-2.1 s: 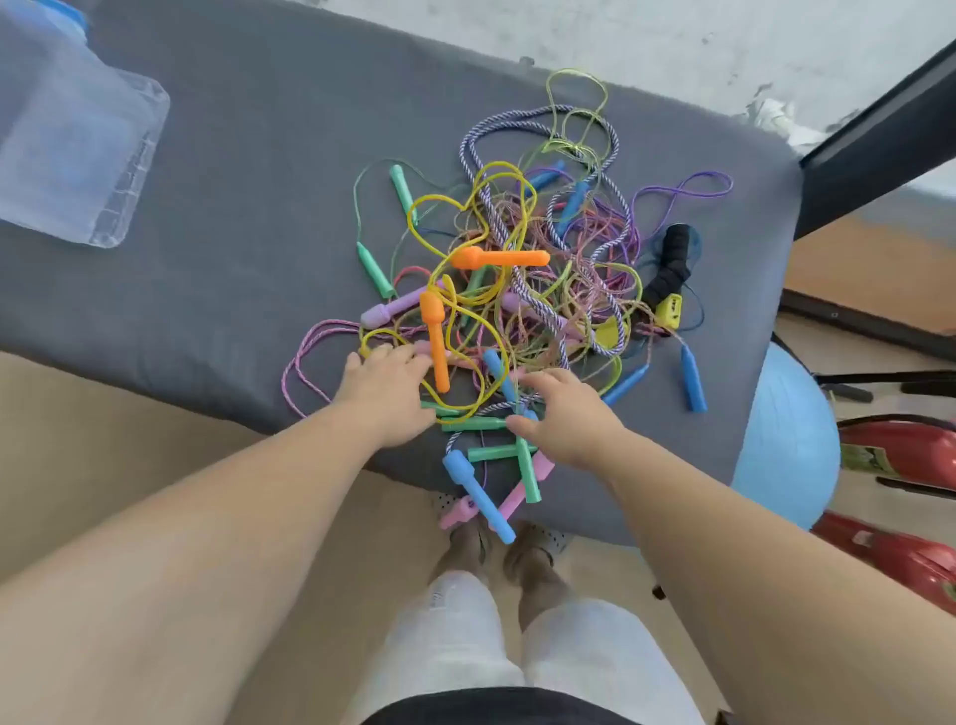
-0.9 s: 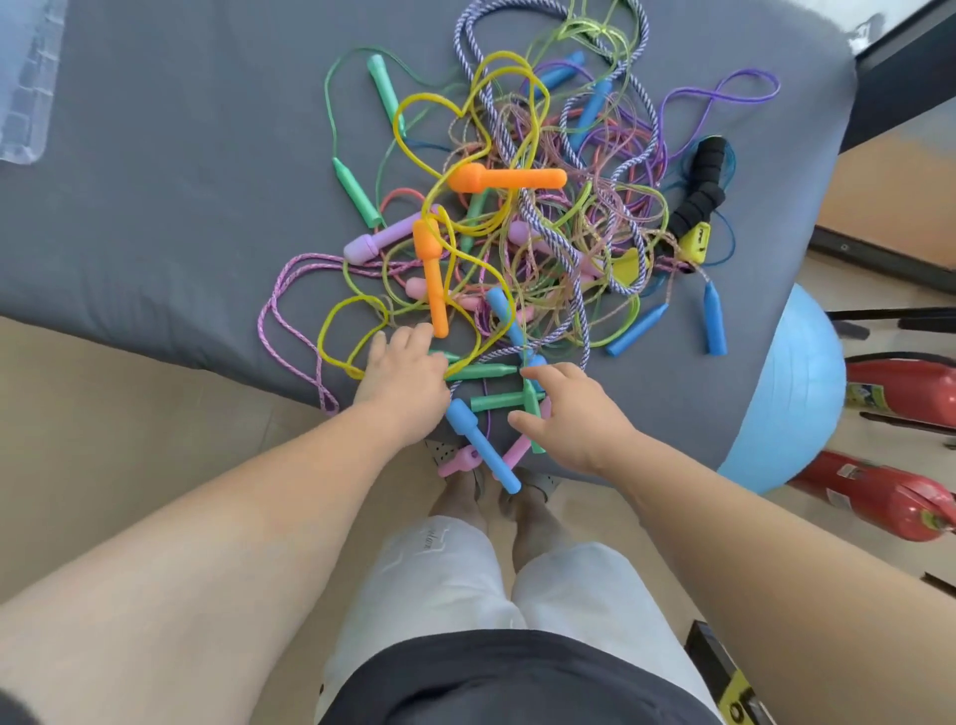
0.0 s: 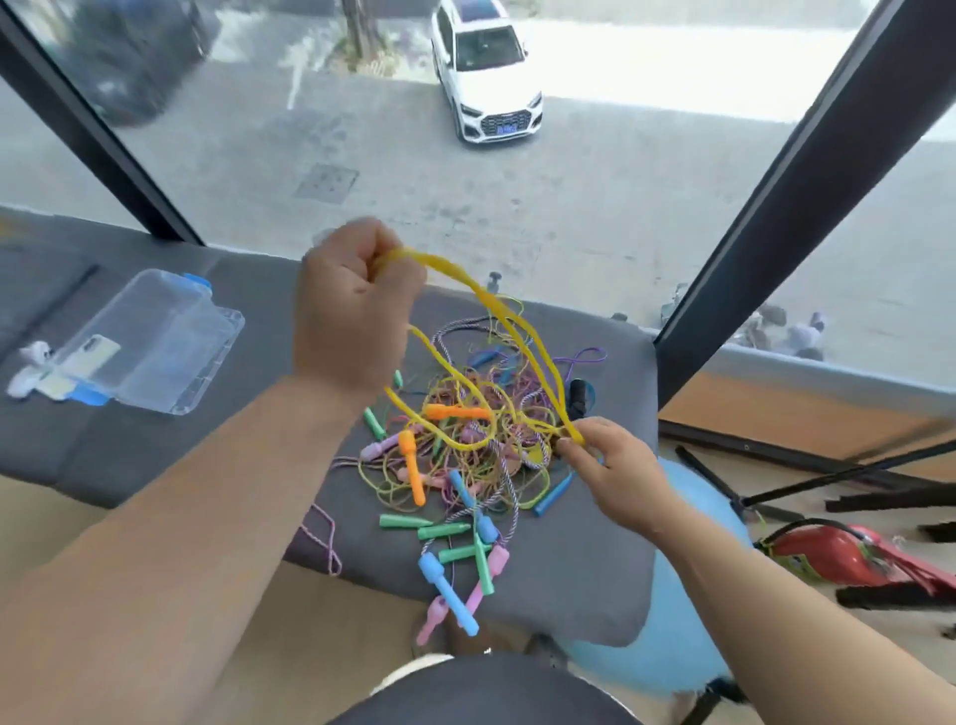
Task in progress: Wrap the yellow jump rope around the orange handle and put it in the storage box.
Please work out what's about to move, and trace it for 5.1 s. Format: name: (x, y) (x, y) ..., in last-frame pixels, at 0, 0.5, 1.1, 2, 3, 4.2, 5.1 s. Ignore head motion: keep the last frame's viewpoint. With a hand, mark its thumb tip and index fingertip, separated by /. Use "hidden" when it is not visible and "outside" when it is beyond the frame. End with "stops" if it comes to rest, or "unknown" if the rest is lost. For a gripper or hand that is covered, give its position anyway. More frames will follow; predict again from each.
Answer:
yellow jump rope with orange handles: (463, 374) (490, 437) (501, 440) (504, 477) (503, 468) (515, 451) (442, 423)
left hand: (410, 272)/(394, 289) (478, 355)/(471, 353) (443, 516)/(429, 540) (434, 300)/(454, 336) (527, 528)/(514, 488) (500, 491)/(486, 465) (458, 424)/(455, 452)
right hand: (558, 444)/(561, 460) (583, 378)/(563, 409) (661, 280)/(636, 273) (494, 456)/(484, 499) (493, 476)/(482, 477) (523, 431)/(508, 467) (466, 453)/(469, 460)

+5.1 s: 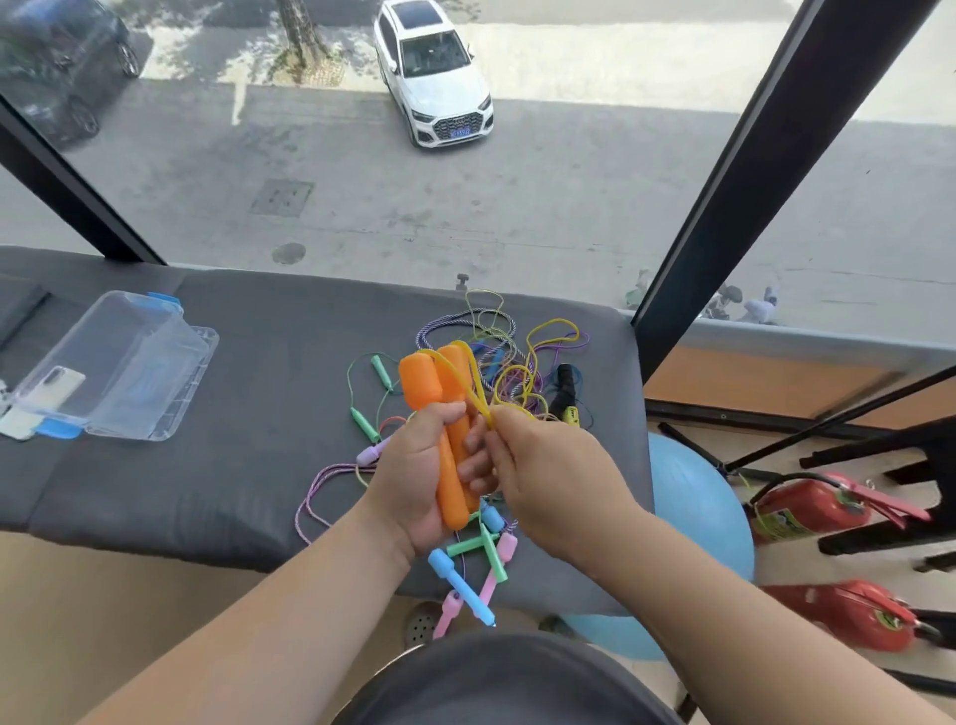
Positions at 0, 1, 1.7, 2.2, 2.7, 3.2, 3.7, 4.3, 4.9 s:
yellow jump rope with orange handles: (448, 411) (422, 409) (434, 430) (474, 500) (488, 525) (506, 493) (513, 480) (496, 470) (497, 527)
left hand: (475, 403)/(474, 432) (457, 381)/(474, 396) (479, 421)/(500, 400) (470, 534)/(457, 480) (489, 570)/(472, 535) (510, 525)/(483, 511) (497, 505)/(483, 488) (473, 501)/(465, 489) (467, 563)/(480, 555)
right hand: (486, 430)/(487, 439) (486, 465)/(472, 442) (480, 493)/(486, 483) (524, 503)/(502, 501) (501, 467)/(502, 490) (516, 446)/(521, 471) (536, 463)/(537, 462) (538, 481)/(562, 488) (536, 503)/(528, 505)

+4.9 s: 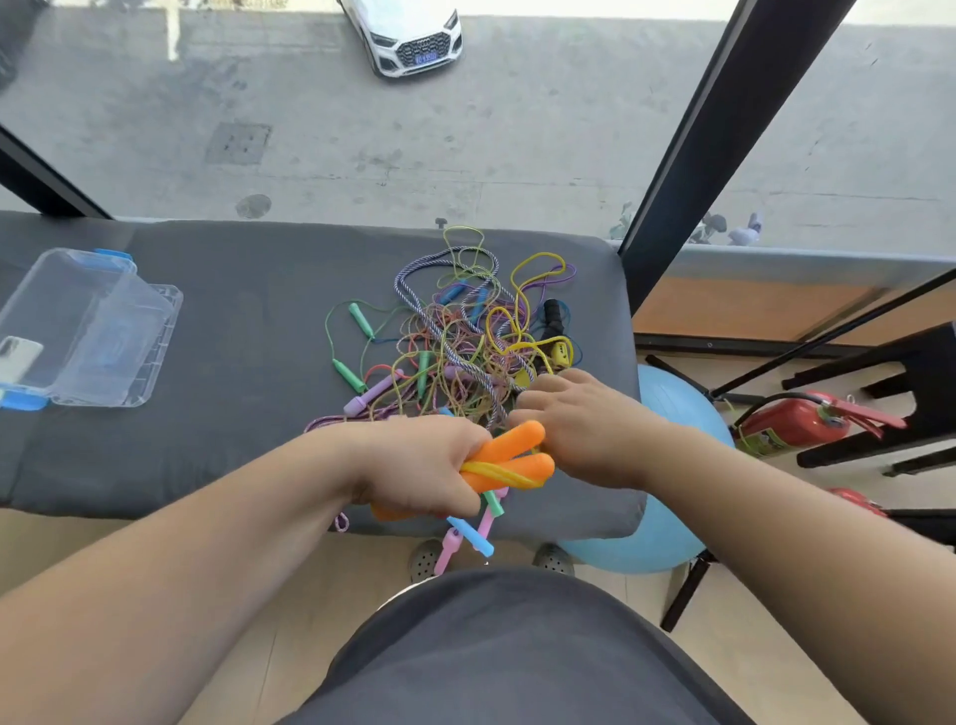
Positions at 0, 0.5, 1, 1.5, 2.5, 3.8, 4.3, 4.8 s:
yellow jump rope with orange handles: (490, 463) (457, 427) (467, 400) (494, 465) (478, 377) (470, 416) (486, 378) (508, 474)
left hand: (461, 500)/(474, 491) (424, 449)/(419, 438) (461, 443)/(457, 402) (478, 503)/(489, 463) (461, 416)/(461, 382) (458, 447)/(459, 415) (481, 429)/(469, 379) (489, 517)/(497, 466)
right hand: (528, 437)/(520, 439) (503, 416)/(542, 419) (532, 429)/(539, 440) (522, 440)/(520, 440) (550, 389)/(548, 388) (507, 413)/(502, 411) (559, 421)/(567, 427) (535, 439)/(523, 437)

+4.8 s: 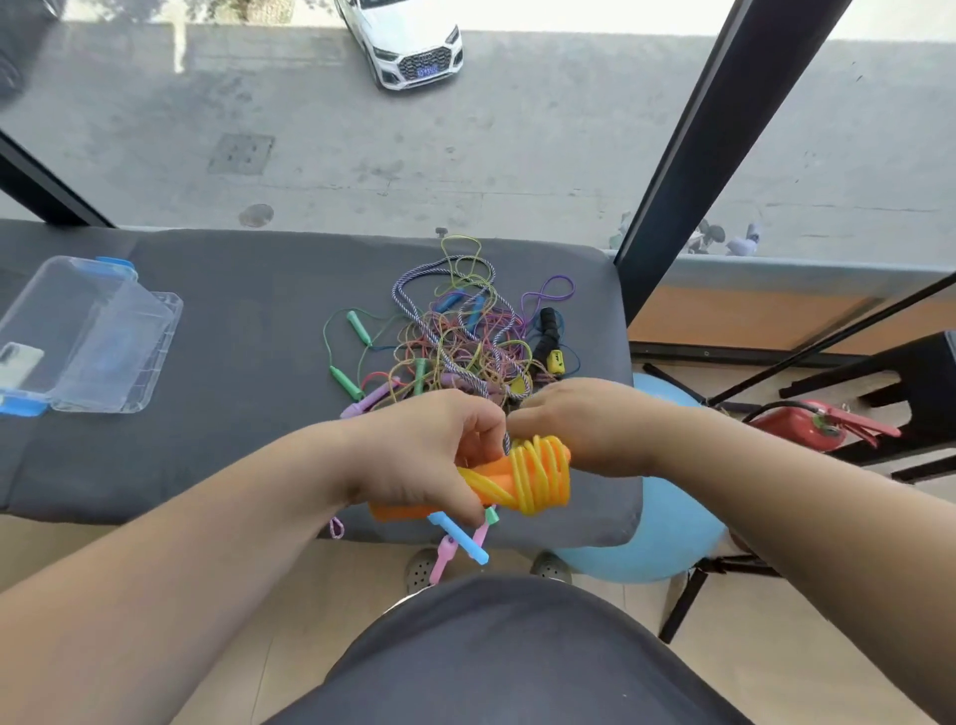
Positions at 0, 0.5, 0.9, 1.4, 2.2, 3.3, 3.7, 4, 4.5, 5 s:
yellow jump rope with orange handles: (500, 480) (484, 452) (460, 381) (470, 366) (465, 365) (501, 485) (516, 457) (515, 454) (511, 385) (493, 356)
left hand: (480, 522)/(488, 471) (457, 480)/(456, 443) (455, 422)/(438, 391) (470, 412)/(448, 363) (464, 412)/(448, 372) (471, 505)/(476, 469) (499, 481)/(490, 448) (501, 471)/(493, 453) (505, 424)/(480, 400) (501, 384)/(476, 351)
right hand: (527, 445)/(516, 444) (492, 398)/(524, 404) (516, 413)/(527, 424) (562, 432)/(565, 414) (512, 377)/(542, 415) (516, 434)/(550, 434) (537, 386)/(557, 408) (515, 380)/(521, 414) (521, 411)/(507, 399) (559, 407)/(562, 416)

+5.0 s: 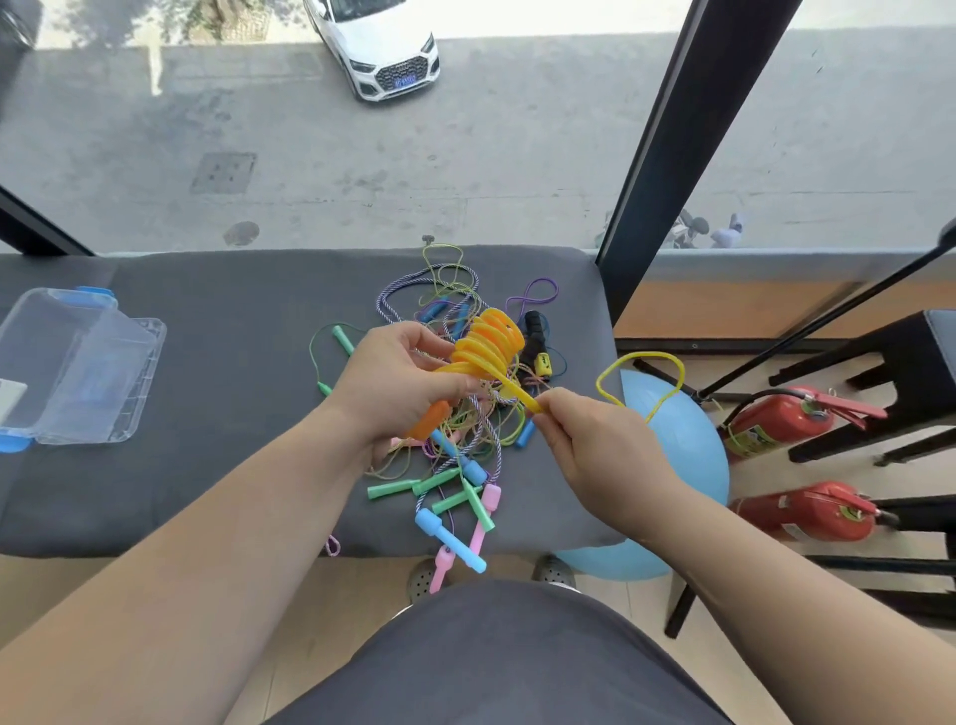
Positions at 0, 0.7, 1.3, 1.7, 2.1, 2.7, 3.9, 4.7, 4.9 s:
yellow jump rope with orange handles: (472, 365) (519, 468) (468, 374) (498, 369) (480, 331) (538, 429) (505, 401) (500, 387) (527, 419)
left hand: (481, 393)/(455, 361) (502, 485)/(509, 454) (472, 397)/(439, 374) (499, 388)/(492, 346) (476, 331)/(482, 320) (516, 444)/(542, 397) (499, 417)/(496, 381) (512, 403)/(471, 355) (511, 427)/(496, 388)
right hand: (540, 412)/(544, 420) (527, 364)/(529, 376) (467, 387)/(490, 422) (523, 374)/(548, 418) (552, 365)/(554, 397) (569, 421)/(562, 431) (512, 345)/(530, 358) (510, 365)/(489, 356) (565, 327)/(542, 333)

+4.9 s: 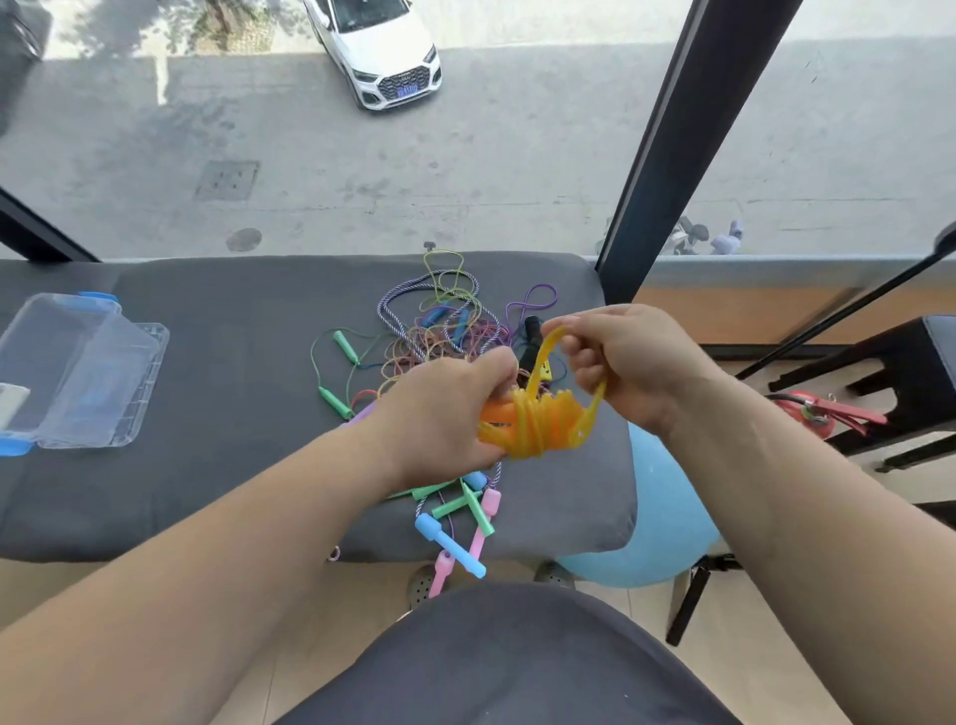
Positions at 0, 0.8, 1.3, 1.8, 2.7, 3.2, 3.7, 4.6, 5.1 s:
yellow jump rope with orange handles: (526, 422) (514, 398) (544, 348) (517, 359) (530, 411) (582, 435) (564, 414) (564, 417) (573, 408)
left hand: (510, 429)/(495, 390) (519, 427)/(518, 350) (506, 370)/(511, 357) (503, 433)/(515, 373) (506, 439)/(541, 383) (563, 495)/(577, 406) (553, 381)/(558, 393) (573, 419)/(564, 413) (566, 401)/(581, 397)
right hand: (563, 330)/(541, 336) (525, 406)/(504, 364) (530, 367)/(552, 342) (518, 394)/(531, 395) (555, 410)/(595, 397) (577, 390)/(601, 403) (583, 366)/(581, 379) (579, 389)/(601, 373) (585, 378)/(595, 370)

